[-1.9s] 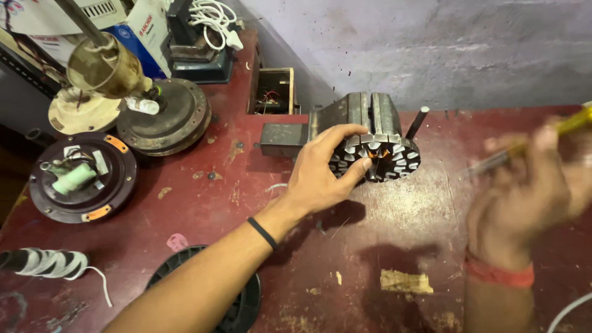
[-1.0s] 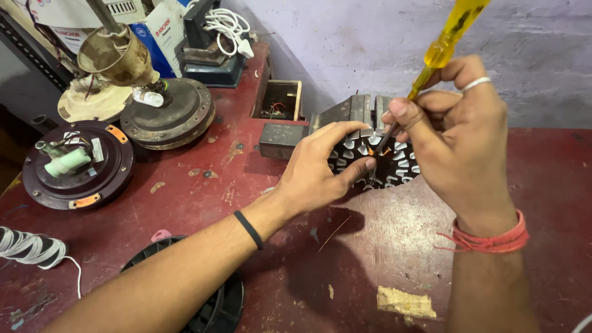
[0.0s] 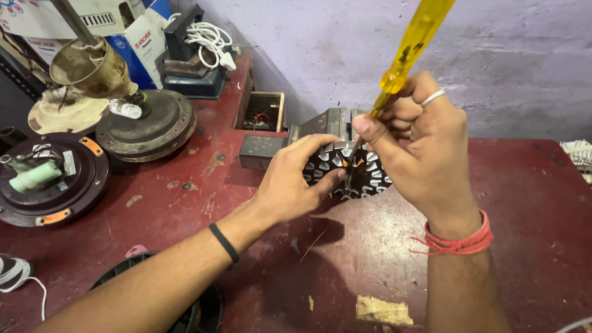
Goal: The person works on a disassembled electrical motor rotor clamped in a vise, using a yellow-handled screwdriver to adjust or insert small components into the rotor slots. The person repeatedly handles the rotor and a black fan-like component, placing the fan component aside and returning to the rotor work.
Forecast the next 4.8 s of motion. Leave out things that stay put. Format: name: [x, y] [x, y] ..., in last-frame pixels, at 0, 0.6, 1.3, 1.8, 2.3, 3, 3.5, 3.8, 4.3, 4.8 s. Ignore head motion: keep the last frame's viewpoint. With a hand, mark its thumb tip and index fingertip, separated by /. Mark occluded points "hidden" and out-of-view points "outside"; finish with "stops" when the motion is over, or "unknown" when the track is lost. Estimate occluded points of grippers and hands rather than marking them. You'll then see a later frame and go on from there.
yellow-handled screwdriver: [395, 78] [356, 86] [352, 81] [349, 85] [389, 90] [398, 91] [420, 79] [441, 88] [411, 161] [398, 180]
left hand: [342, 174]/[339, 140] [329, 175]/[332, 137] [338, 179]/[332, 137] [341, 166]/[336, 137] [340, 165]/[334, 138] [339, 164]/[333, 139] [337, 166]/[333, 134] [329, 184]/[355, 160] [349, 208]/[354, 186] [354, 197]/[334, 188]
right hand: [359, 117]/[379, 104] [343, 124]/[365, 117] [343, 120]/[341, 118] [343, 120]/[343, 120] [370, 119]/[369, 112] [376, 117]/[372, 114] [396, 103]/[391, 100] [418, 121]/[436, 104] [415, 175]/[414, 173] [402, 165]/[413, 152]

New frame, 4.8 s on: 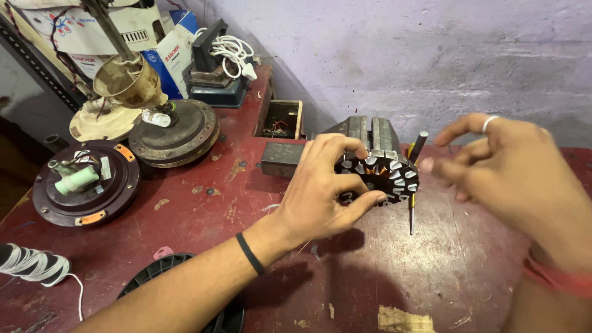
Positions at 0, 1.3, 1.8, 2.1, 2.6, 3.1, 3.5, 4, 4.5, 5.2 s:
black plastic wire spool: [180, 303] [180, 303] [180, 303] [180, 303] [184, 315] [175, 300] outside outside stops
thin copper wire strand: hidden hidden [357, 282] [347, 287] [348, 254] [366, 239] [395, 210] [413, 210] [402, 212] [377, 160]
left hand: [380, 202]/[359, 194] [320, 173]/[330, 143] [313, 152]/[316, 141] [311, 151]/[319, 144] outside/[210, 264] [205, 316]/[181, 216] outside/[142, 267] [221, 267]/[196, 201] [382, 189]/[375, 175] [355, 174]/[376, 146]
right hand: [429, 170]/[440, 157] [365, 237]/[350, 222] [361, 310]/[358, 303] [357, 301]/[356, 293] [363, 256]/[354, 252] [381, 238]/[374, 230] [403, 207]/[405, 204] [421, 212]/[422, 212] [424, 227]/[415, 224] [383, 162]/[377, 130]

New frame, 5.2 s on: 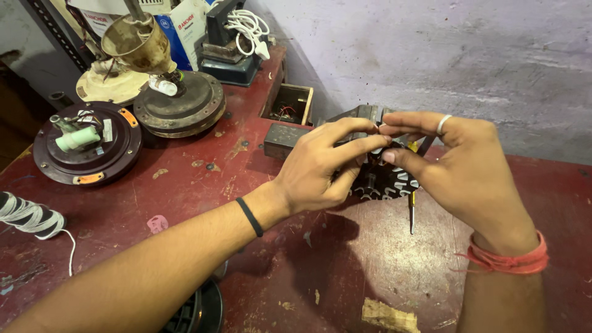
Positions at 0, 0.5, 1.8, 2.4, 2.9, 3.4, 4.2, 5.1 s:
thin copper wire strand: [381, 150] [323, 222] [315, 233] [316, 231] [360, 201] [340, 268] [342, 220] [376, 214]
left hand: [357, 162]/[382, 135] [351, 155]/[365, 122] [363, 157]/[367, 130] [358, 162]/[368, 141] [361, 164]/[368, 138] [357, 162]/[367, 136] [373, 170]/[369, 141] [374, 188]/[380, 163]
right hand: [387, 153]/[385, 120] [386, 151]/[380, 126] [374, 170]/[389, 156] [400, 184]/[406, 156] [359, 207]/[365, 204] [350, 276]/[345, 272] [318, 305]/[338, 308] [382, 234]/[377, 231]

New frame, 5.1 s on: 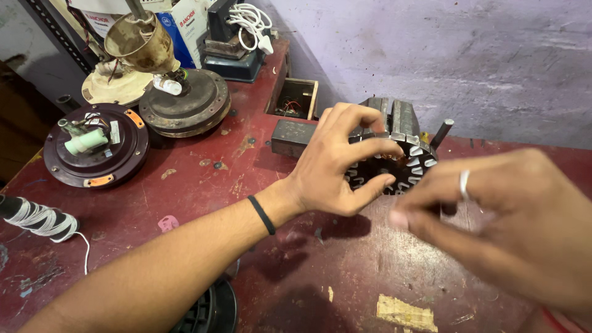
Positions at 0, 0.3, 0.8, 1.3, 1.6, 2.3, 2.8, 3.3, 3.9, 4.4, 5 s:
thin copper wire strand: [390, 209] [386, 204] [301, 241] [299, 238] [304, 240] [315, 245] [369, 198] [331, 249] [356, 210] stops
left hand: [387, 183]/[392, 157] [388, 185]/[388, 171] [380, 152]/[377, 119] [368, 164]/[389, 115] [366, 165]/[391, 115] [378, 156]/[382, 134] [378, 156]/[380, 134] [382, 159]/[381, 133] [386, 157]/[379, 134] [368, 155]/[377, 133] [377, 153]/[377, 133]
right hand: [398, 230]/[392, 226] [404, 234]/[395, 214] [408, 146]/[409, 131] [395, 148]/[404, 125] [396, 161]/[399, 130] [411, 200]/[407, 174] [387, 206]/[388, 200] [339, 271]/[357, 270] outside/[340, 330] [349, 303]/[327, 278] [364, 204]/[367, 205]

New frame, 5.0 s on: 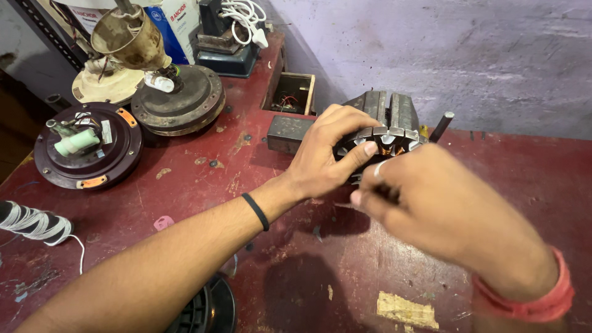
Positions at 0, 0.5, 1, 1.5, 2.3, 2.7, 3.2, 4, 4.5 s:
thin copper wire strand: [352, 203] [351, 205] [357, 193] [361, 190] [367, 183] [351, 203] [374, 175] hidden hidden
left hand: [375, 149]/[375, 128] [379, 148]/[377, 128] [377, 142]/[378, 127] [378, 140]/[381, 124] [374, 134]/[381, 124] [373, 136]/[380, 126] [374, 136]/[381, 125] [377, 135]/[383, 124] [389, 119]/[386, 111]
right hand: [362, 202]/[365, 203] outside/[305, 326] [380, 208]/[380, 193] [317, 284]/[310, 283] [370, 184]/[388, 187] [278, 331]/[283, 322] [383, 179]/[390, 173] [385, 205]/[371, 173] [410, 139]/[420, 93]

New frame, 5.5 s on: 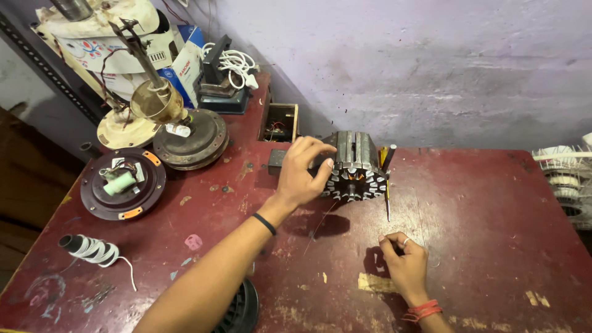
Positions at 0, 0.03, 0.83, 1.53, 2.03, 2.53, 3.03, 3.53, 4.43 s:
black plastic wire spool: [227, 310] [227, 310] [228, 293] [229, 268] [191, 262] [209, 274] [207, 282] stops
thin copper wire strand: [320, 225] [320, 225] hidden hidden hidden hidden hidden [355, 200] [350, 152]
left hand: [330, 160]/[332, 152] [329, 159]/[331, 152] [227, 331]/[224, 244] [184, 279]/[195, 223] [171, 275]/[159, 222] [233, 293]/[194, 231] [305, 195]/[310, 158] [351, 191]/[352, 177] [344, 177]/[337, 176]
right hand: [383, 237]/[382, 242] [382, 238]/[381, 242] [283, 323]/[271, 290] [368, 293]/[372, 288] [411, 290]/[405, 282] [376, 306]/[369, 297] [361, 195]/[372, 186] [360, 210]/[358, 206] [360, 150]/[360, 145]

